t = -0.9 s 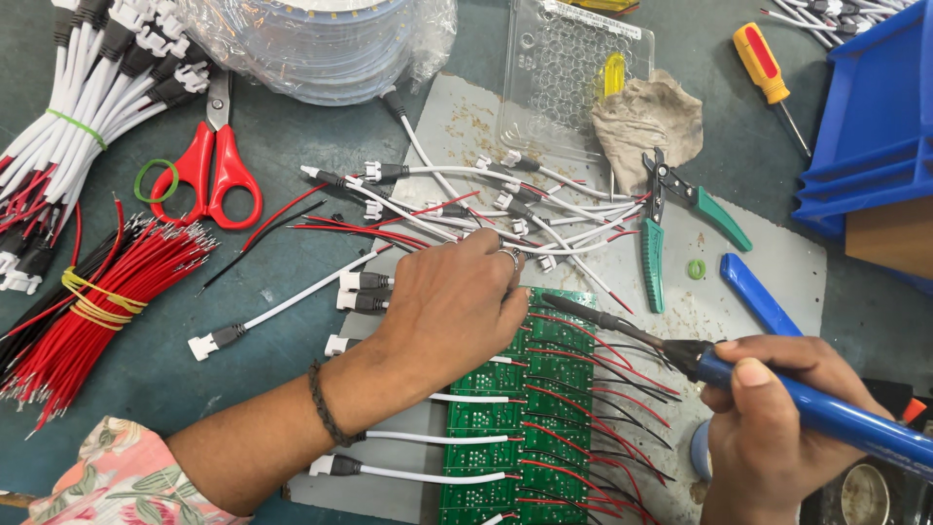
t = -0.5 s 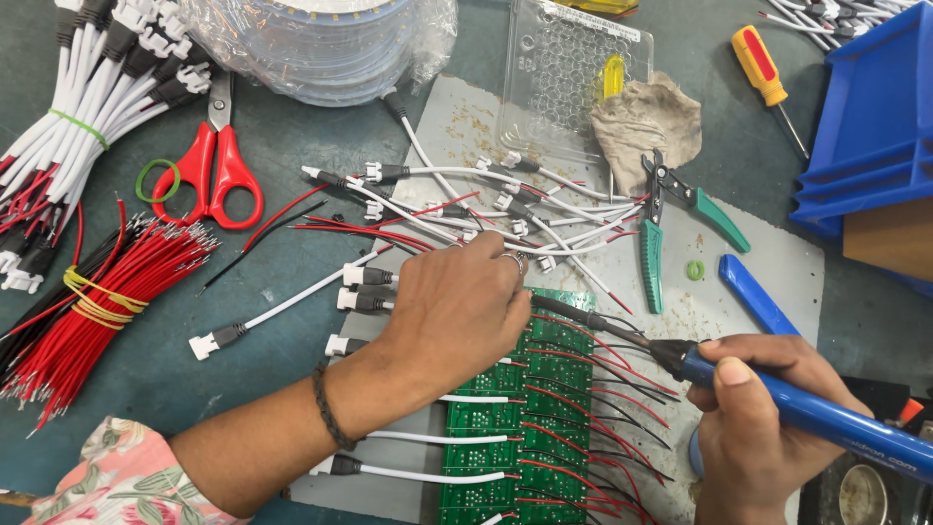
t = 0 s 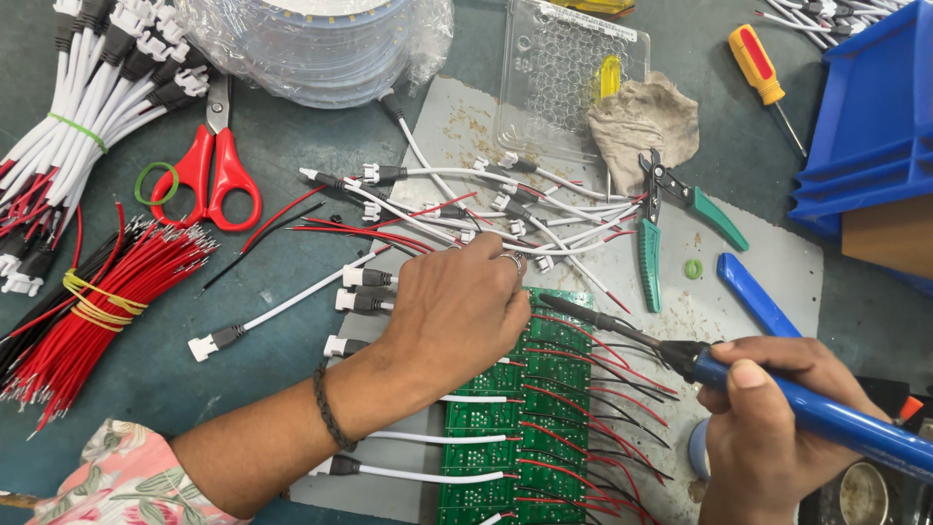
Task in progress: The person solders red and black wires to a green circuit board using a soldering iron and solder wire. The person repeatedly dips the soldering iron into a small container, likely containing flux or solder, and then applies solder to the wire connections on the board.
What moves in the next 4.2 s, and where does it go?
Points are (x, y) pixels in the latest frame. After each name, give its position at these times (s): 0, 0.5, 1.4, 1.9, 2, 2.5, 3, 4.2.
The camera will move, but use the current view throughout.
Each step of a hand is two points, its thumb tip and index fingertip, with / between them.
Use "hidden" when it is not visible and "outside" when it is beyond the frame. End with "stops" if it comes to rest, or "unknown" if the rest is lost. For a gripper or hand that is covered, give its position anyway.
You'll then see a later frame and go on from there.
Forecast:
right hand: (747, 364)/(734, 362) (733, 360)/(719, 359) (766, 368)/(744, 370) (762, 368)/(744, 369) (762, 367)/(744, 370) (762, 369)/(740, 367) (742, 361)/(727, 356) (750, 367)/(729, 361)

